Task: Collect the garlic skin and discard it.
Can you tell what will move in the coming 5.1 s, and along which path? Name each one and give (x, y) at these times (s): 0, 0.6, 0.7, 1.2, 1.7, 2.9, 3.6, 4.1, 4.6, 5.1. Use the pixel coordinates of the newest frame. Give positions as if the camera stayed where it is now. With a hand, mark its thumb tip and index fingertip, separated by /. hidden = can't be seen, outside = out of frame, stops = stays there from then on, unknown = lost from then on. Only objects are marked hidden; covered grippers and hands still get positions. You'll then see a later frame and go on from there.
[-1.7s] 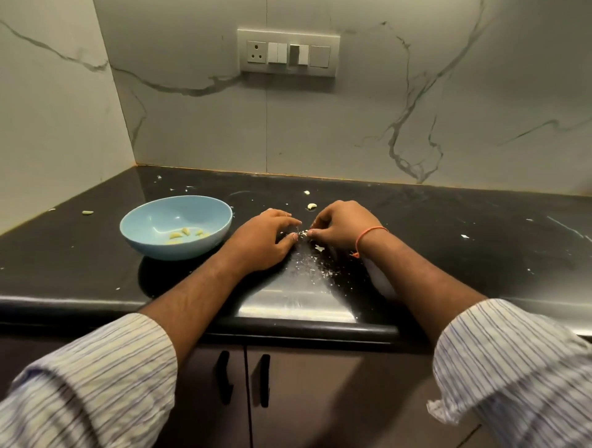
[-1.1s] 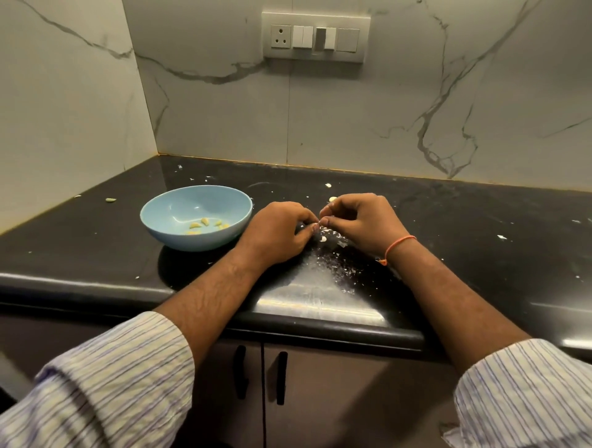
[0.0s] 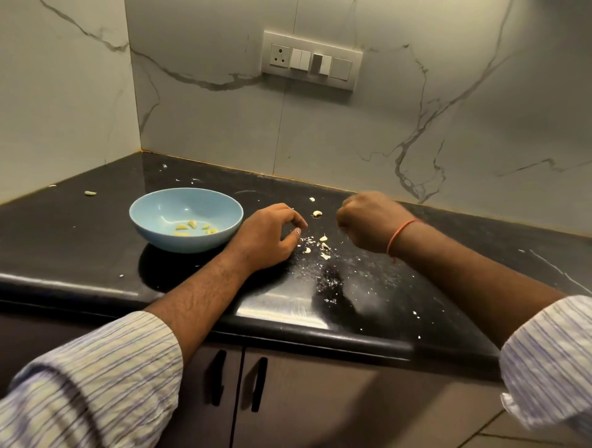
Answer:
left hand: (298, 230)/(303, 227) (311, 230)/(306, 225) (305, 230)/(305, 226) (302, 229)/(303, 227) (304, 223)/(304, 222) (309, 229)/(312, 225) stops
right hand: (343, 226)/(344, 230) (311, 232)/(310, 230) (311, 236)/(309, 231) (309, 232)/(312, 231) (314, 228)/(312, 224) (316, 233)/(315, 229) (316, 237)/(314, 236) (320, 231)/(320, 230) (318, 233)/(317, 230) (319, 234)/(315, 232)

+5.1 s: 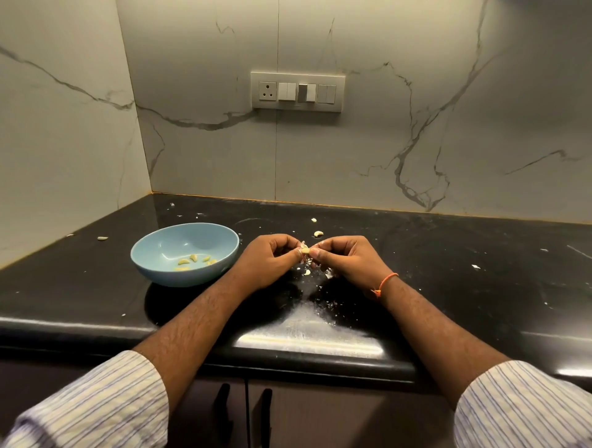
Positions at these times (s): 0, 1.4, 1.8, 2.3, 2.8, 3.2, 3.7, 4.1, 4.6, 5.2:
garlic clove: (305, 250) (303, 252) (305, 252) (307, 247) (309, 251) (312, 253) (314, 248) (317, 242) (313, 246) (301, 235)
left hand: (302, 250)/(304, 253) (299, 254)/(301, 251) (300, 255)/(303, 252) (304, 252)/(306, 247) (300, 254)/(305, 254) (304, 258)/(307, 257) (297, 248)/(301, 248) (303, 255)/(303, 249) (306, 261)/(306, 256) (296, 240)/(299, 234)
right hand: (314, 254)/(310, 253) (307, 257)/(309, 252) (309, 255)/(310, 249) (313, 247)/(315, 242) (314, 251)/(313, 253) (314, 250)/(311, 257) (315, 247)/(314, 252) (322, 241)/(321, 247) (318, 247)/(318, 249) (308, 235)/(308, 236)

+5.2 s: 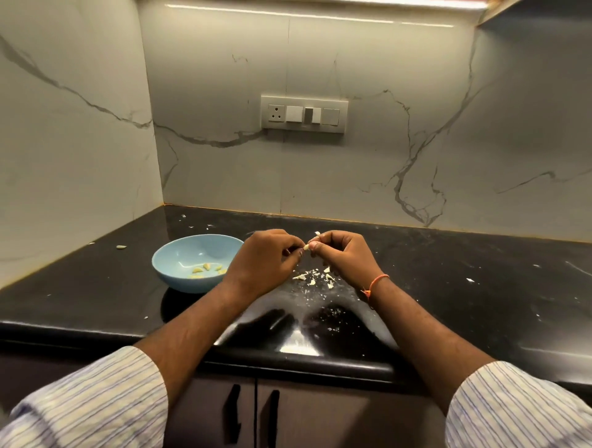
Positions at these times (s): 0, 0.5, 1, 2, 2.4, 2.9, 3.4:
bunch of papery garlic skins: (315, 277) (315, 277) (315, 277) (317, 296) (311, 335) (300, 418) (297, 422)
left hand: (301, 251)/(304, 246) (188, 246)/(197, 246) (310, 287)/(306, 257) (299, 280)/(314, 273) (304, 439)/outside (304, 384)/(331, 384) (300, 395)/(340, 394)
right hand: (313, 247)/(313, 248) (220, 248)/(216, 247) (342, 255)/(339, 243) (313, 273)/(313, 259) (302, 299)/(293, 279) (300, 380)/(280, 348) (342, 295)/(343, 281)

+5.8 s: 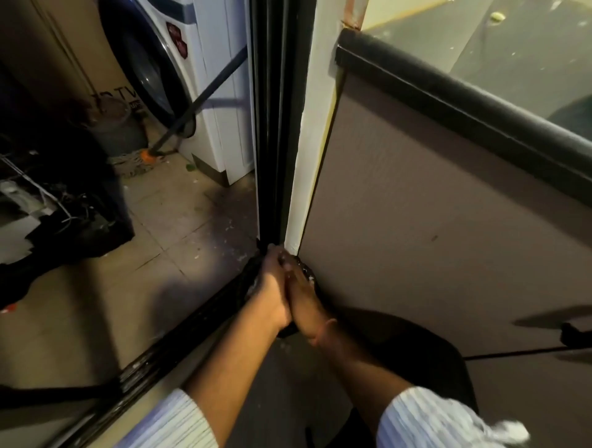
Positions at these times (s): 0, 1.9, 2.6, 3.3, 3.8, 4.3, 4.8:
left hand: (276, 249)/(303, 258) outside outside outside outside outside outside

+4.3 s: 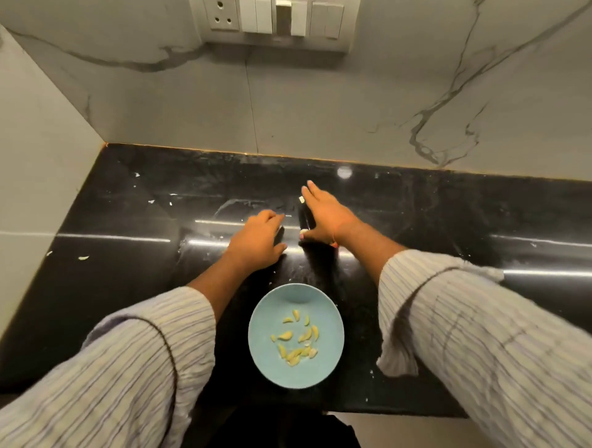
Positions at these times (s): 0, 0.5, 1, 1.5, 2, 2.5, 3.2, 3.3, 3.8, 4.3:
curved yellowish garlic scrap: (303, 232) (287, 235) (270, 238) (281, 235) (288, 242) (289, 248) (290, 250) (290, 251) (314, 241) (380, 269)
small white garlic skin piece: (302, 199) (313, 220) (325, 243) (337, 268) (323, 265) (293, 255) (292, 255) (292, 256) (314, 247) (378, 275)
left hand: (285, 245)/(280, 216) (290, 227)/(285, 212) (271, 215)/(292, 218) (271, 214)/(299, 221) (276, 217)/(307, 230) (293, 231)/(313, 233) (277, 223)/(309, 236) (277, 225)/(309, 237) (312, 215)/(340, 230) (384, 239)/(411, 263)
right hand: (301, 239)/(306, 186) (300, 231)/(299, 222) (292, 233)/(289, 222) (333, 269)/(336, 261) (327, 263)/(327, 263) (323, 247)/(323, 238) (330, 255)/(334, 257) (327, 253)/(328, 255) (368, 250)/(372, 240) (449, 284)/(449, 281)

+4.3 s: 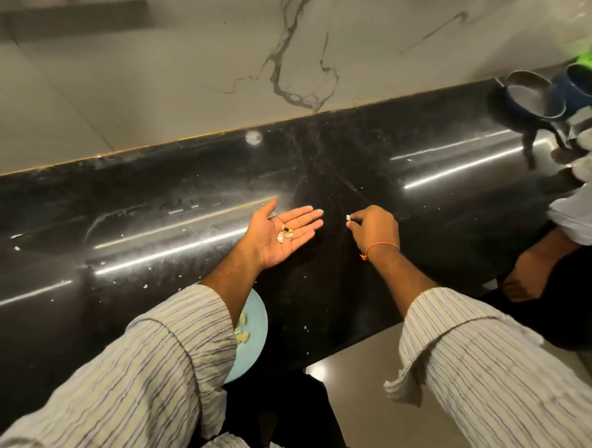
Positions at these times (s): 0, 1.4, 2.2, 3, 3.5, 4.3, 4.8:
light blue bowl: (244, 333) (244, 333) (244, 333) (244, 333) (244, 333) (244, 333) (232, 302)
curved yellowish garlic scrap: (287, 230) hidden outside hidden hidden hidden hidden
small white garlic skin piece: (289, 236) hidden outside hidden hidden hidden hidden
white garlic skin flake: (349, 218) (267, 235) outside hidden hidden hidden hidden
left hand: (278, 201)/(311, 215) (244, 207)/(280, 197) outside outside unknown
right hand: (349, 220)/(350, 217) (269, 228)/(265, 229) outside outside unknown

